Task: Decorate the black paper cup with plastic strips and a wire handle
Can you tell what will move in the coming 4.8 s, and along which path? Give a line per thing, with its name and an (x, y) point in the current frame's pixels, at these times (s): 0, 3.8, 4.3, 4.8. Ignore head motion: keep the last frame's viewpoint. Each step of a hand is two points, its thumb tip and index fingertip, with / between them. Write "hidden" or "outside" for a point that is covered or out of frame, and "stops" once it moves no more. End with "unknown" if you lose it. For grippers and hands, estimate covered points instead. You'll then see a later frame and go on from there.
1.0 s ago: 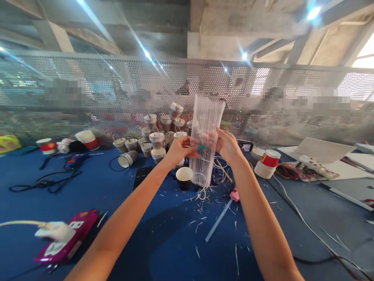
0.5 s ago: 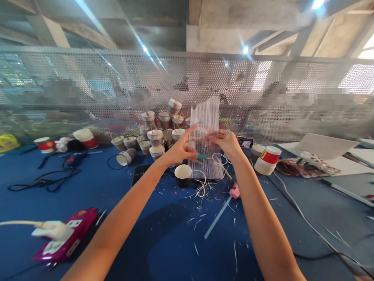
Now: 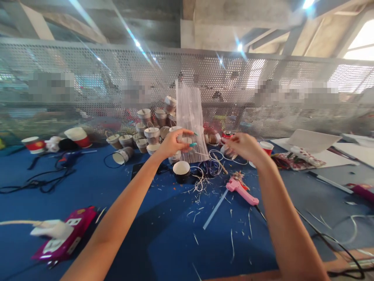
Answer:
clear ribbed plastic sheet: (191, 123) (168, 111) stops
left hand: (192, 145)/(193, 135) (174, 127)/(176, 118) (178, 142)/(177, 119) (178, 141)/(176, 115)

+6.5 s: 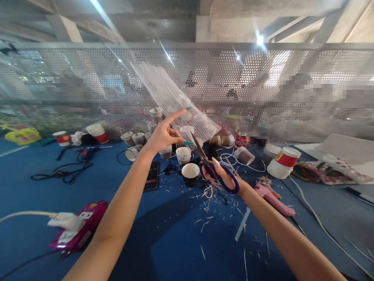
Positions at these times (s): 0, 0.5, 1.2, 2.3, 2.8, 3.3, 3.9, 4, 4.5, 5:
clear ribbed plastic sheet: (178, 105) (178, 105) (177, 105) (182, 105) (181, 106) (187, 110) (187, 111) (187, 111) (191, 113) (191, 112)
left hand: (188, 142)/(185, 111) (188, 142)/(185, 110) (188, 142)/(185, 110) (190, 145)/(190, 113) (191, 146)/(191, 114) (193, 148)/(194, 115) (194, 147)/(195, 116) (194, 148)/(195, 116) (197, 152)/(201, 119) (197, 152)/(201, 119)

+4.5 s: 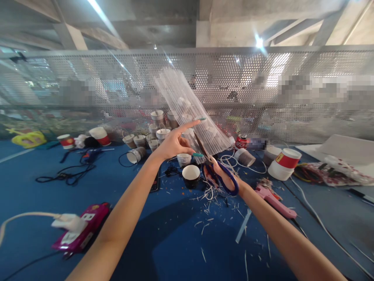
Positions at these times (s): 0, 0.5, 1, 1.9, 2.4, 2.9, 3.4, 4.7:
clear ribbed plastic sheet: (191, 116) (190, 115) (190, 115) (190, 114) (198, 120) (191, 123) (190, 121) (197, 127)
left hand: (197, 154)/(201, 122) (197, 154)/(201, 122) (197, 153)/(201, 122) (197, 154)/(200, 121) (200, 158)/(197, 115) (196, 139)/(199, 125) (196, 148)/(199, 126) (198, 154)/(202, 123)

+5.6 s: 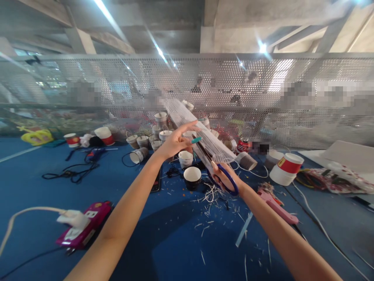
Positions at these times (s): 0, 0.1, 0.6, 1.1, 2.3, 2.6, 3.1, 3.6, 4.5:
clear ribbed plastic sheet: (198, 133) (196, 133) (194, 135) (199, 136) (208, 142) (210, 141) (206, 143) (213, 146) (215, 146)
left hand: (196, 143)/(198, 121) (195, 142)/(197, 123) (193, 143)/(195, 127) (196, 147)/(198, 126) (200, 154)/(205, 129) (200, 155)/(204, 127) (195, 143)/(196, 124) (200, 152)/(205, 129) (200, 155)/(206, 128)
right hand: (207, 165)/(215, 177) (207, 164)/(215, 177) (209, 165)/(215, 178) (211, 164)/(217, 178) (210, 161)/(216, 176) (207, 162)/(217, 175) (210, 163)/(220, 177) (212, 163)/(215, 177) (214, 162)/(215, 177)

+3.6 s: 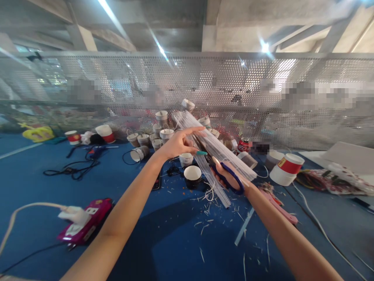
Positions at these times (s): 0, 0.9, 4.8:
clear ribbed plastic sheet: (213, 145) (215, 145) (234, 159)

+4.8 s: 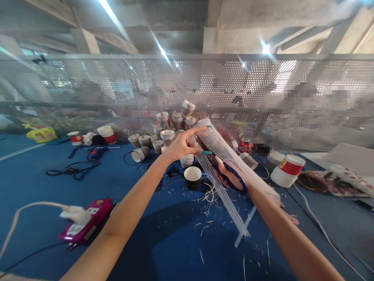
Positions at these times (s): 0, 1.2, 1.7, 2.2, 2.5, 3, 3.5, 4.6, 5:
clear ribbed plastic sheet: (234, 160) (236, 164) (238, 166) (241, 169) (241, 169) (245, 175) (250, 165) (207, 157) (206, 156)
narrow clear plastic strip: hidden hidden hidden hidden hidden hidden (225, 199) (216, 167) (222, 162)
blue-handled scissors: (220, 165) hidden hidden (222, 165) (222, 165) (221, 165) (226, 161) (231, 167) (241, 181)
left hand: (205, 153)/(207, 128) (201, 151)/(204, 133) (199, 154)/(205, 135) (199, 155)/(205, 136) (199, 157)/(206, 137) (202, 161)/(210, 139) (202, 159)/(209, 135) (189, 140)/(188, 125) (190, 136)/(186, 121)

